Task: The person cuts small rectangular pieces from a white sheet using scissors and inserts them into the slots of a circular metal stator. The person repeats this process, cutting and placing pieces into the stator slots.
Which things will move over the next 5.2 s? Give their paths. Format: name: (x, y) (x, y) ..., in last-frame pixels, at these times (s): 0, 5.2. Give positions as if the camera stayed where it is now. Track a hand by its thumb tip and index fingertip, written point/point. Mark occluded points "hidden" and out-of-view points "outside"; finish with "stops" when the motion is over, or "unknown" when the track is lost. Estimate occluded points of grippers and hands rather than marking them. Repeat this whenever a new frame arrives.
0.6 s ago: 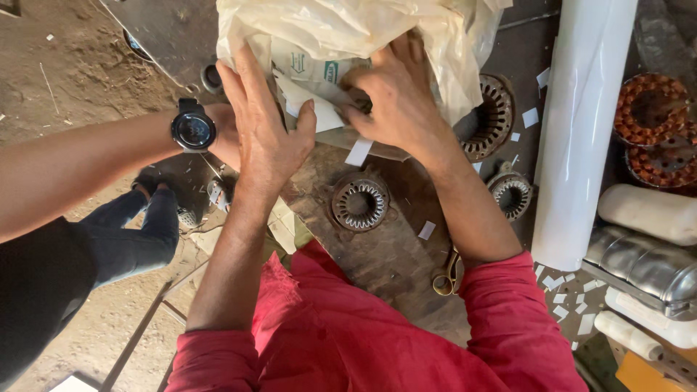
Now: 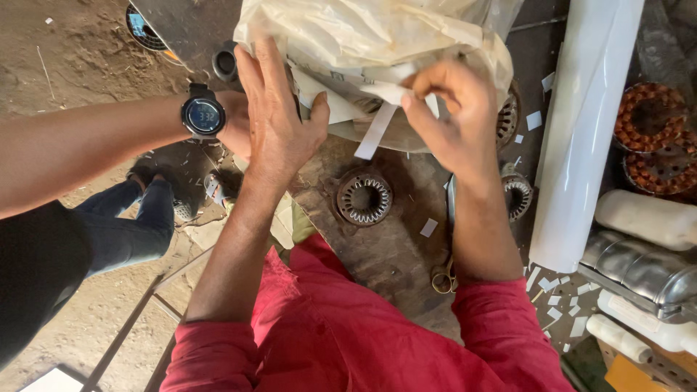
cream plastic bag of paper scraps: (376, 52) (384, 100)
left hand: (321, 98)/(259, 35) (335, 70)/(318, 62)

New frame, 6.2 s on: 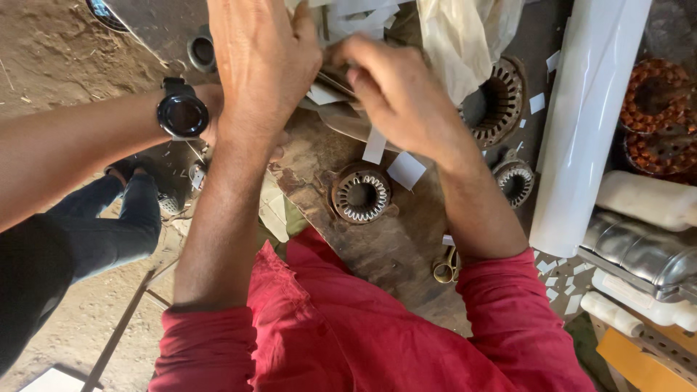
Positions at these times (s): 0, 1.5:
cream plastic bag of paper scraps: (419, 49) (411, 35)
right hand: (350, 69)/(340, 57) (368, 43)/outside

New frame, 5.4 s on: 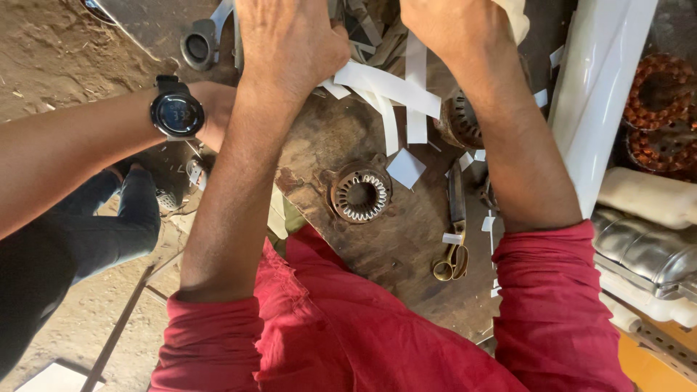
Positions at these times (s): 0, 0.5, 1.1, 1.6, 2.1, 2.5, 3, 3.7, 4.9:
cream plastic bag of paper scraps: hidden (403, 35) (411, 91) (411, 91) hidden hidden hidden hidden hidden
white square paper piece: hidden hidden (432, 238) (353, 355) (353, 376) (353, 389) outside (343, 374) (336, 357)

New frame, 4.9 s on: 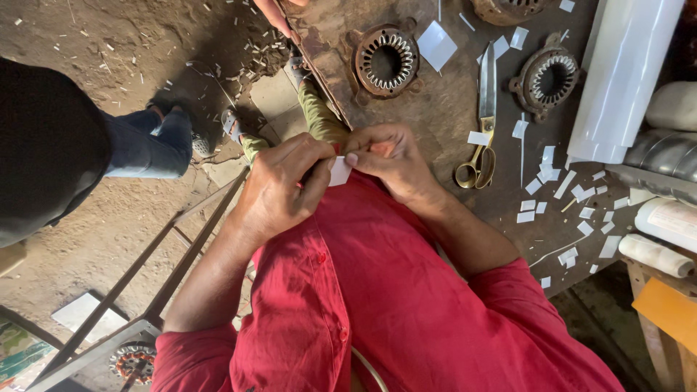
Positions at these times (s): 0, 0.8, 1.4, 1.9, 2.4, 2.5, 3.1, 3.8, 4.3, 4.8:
white square paper piece: (339, 171) (342, 167) (344, 169) (341, 154) (370, 142) (352, 151) (359, 155) (358, 117) (368, 118) (402, 133)
small white paper rectangle: (478, 138) (478, 138) (478, 138) (478, 138) (478, 138) (478, 138) (478, 138) (478, 138) (481, 141) (400, 150)
left hand: (325, 163)/(330, 156) (331, 157)/(333, 157) (335, 156)/(342, 153) (344, 156)/(348, 149) (322, 147)/(321, 140) (331, 157)/(326, 142) (341, 161)/(340, 159) (347, 119)/(346, 103) (353, 122)/(354, 112) (385, 142)/(390, 127)
right hand: (351, 160)/(347, 159) (352, 162)/(343, 157) (352, 164)/(348, 157) (356, 155)/(358, 147) (382, 141)/(383, 137) (377, 146)/(379, 141) (382, 151)/(385, 145) (412, 144)/(420, 128) (479, 144)/(489, 142) (415, 143)/(413, 144)

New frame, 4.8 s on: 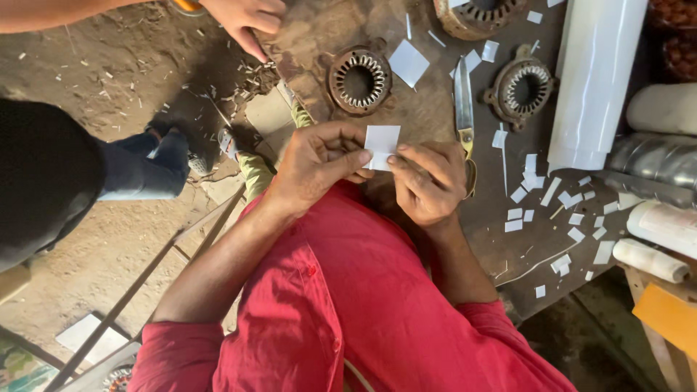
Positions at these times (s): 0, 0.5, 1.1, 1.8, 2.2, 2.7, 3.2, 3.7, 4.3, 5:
white square paper piece: (381, 145) (380, 143) (368, 140) (352, 108) (355, 100) (357, 94) (366, 83) (385, 88) (419, 130) (373, 186)
brass-handled scissors: (465, 134) (465, 134) (465, 134) (459, 146) (383, 170) (372, 166) (375, 159) (417, 141) (495, 140) (495, 140)
small white paper rectangle: (380, 161) (379, 157) (372, 153) (364, 116) (372, 107) (378, 102) (386, 96) hidden hidden (414, 150)
left hand: (366, 155)/(370, 140) (366, 163)/(368, 141) (356, 157)/(356, 135) (339, 127)/(335, 107) (341, 121)/(334, 100) (345, 115)/(337, 96) (353, 104)/(346, 89) (370, 108)/(366, 87) (394, 147)/(408, 131) (364, 180)/(365, 170)
right hand: (395, 154)/(391, 155) (387, 165)/(410, 116) (421, 157)/(437, 122) (456, 177)/(453, 185) (406, 235)/(377, 201) (391, 224)/(370, 183) (395, 219)/(378, 191) (421, 191)/(417, 182) (438, 141)/(433, 123) (379, 180)/(380, 170)

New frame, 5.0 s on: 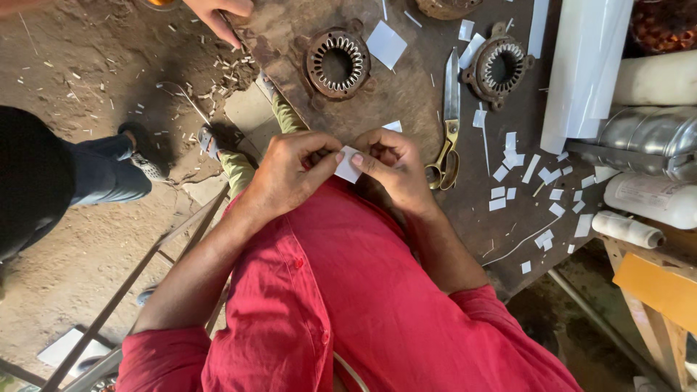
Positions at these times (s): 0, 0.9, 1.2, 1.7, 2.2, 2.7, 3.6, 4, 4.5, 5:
white square paper piece: (348, 164) (316, 108) (288, 78) (298, 88) (304, 90) (306, 83) (344, 164) (330, 169) (329, 178) (331, 175)
brass-handled scissors: (451, 126) (446, 136) (436, 153) (361, 172) (367, 166) (364, 160) (431, 121) stops
left hand: (338, 156)/(338, 147) (320, 115)/(312, 82) (303, 90)/(284, 45) (311, 107)/(295, 58) (319, 104)/(305, 61) (320, 98)/(306, 58) (337, 145)/(335, 137) (317, 162)/(319, 152) (322, 179)/(323, 167) (324, 180)/(325, 165)
right hand: (355, 158)/(355, 148) (438, 178)/(450, 158) (430, 175)/(433, 182) (353, 227)/(378, 194) (345, 214)/(377, 193) (343, 200)/(377, 190) (351, 156)/(354, 134) (335, 157)/(336, 156) (339, 167)/(335, 163) (333, 164)/(336, 165)

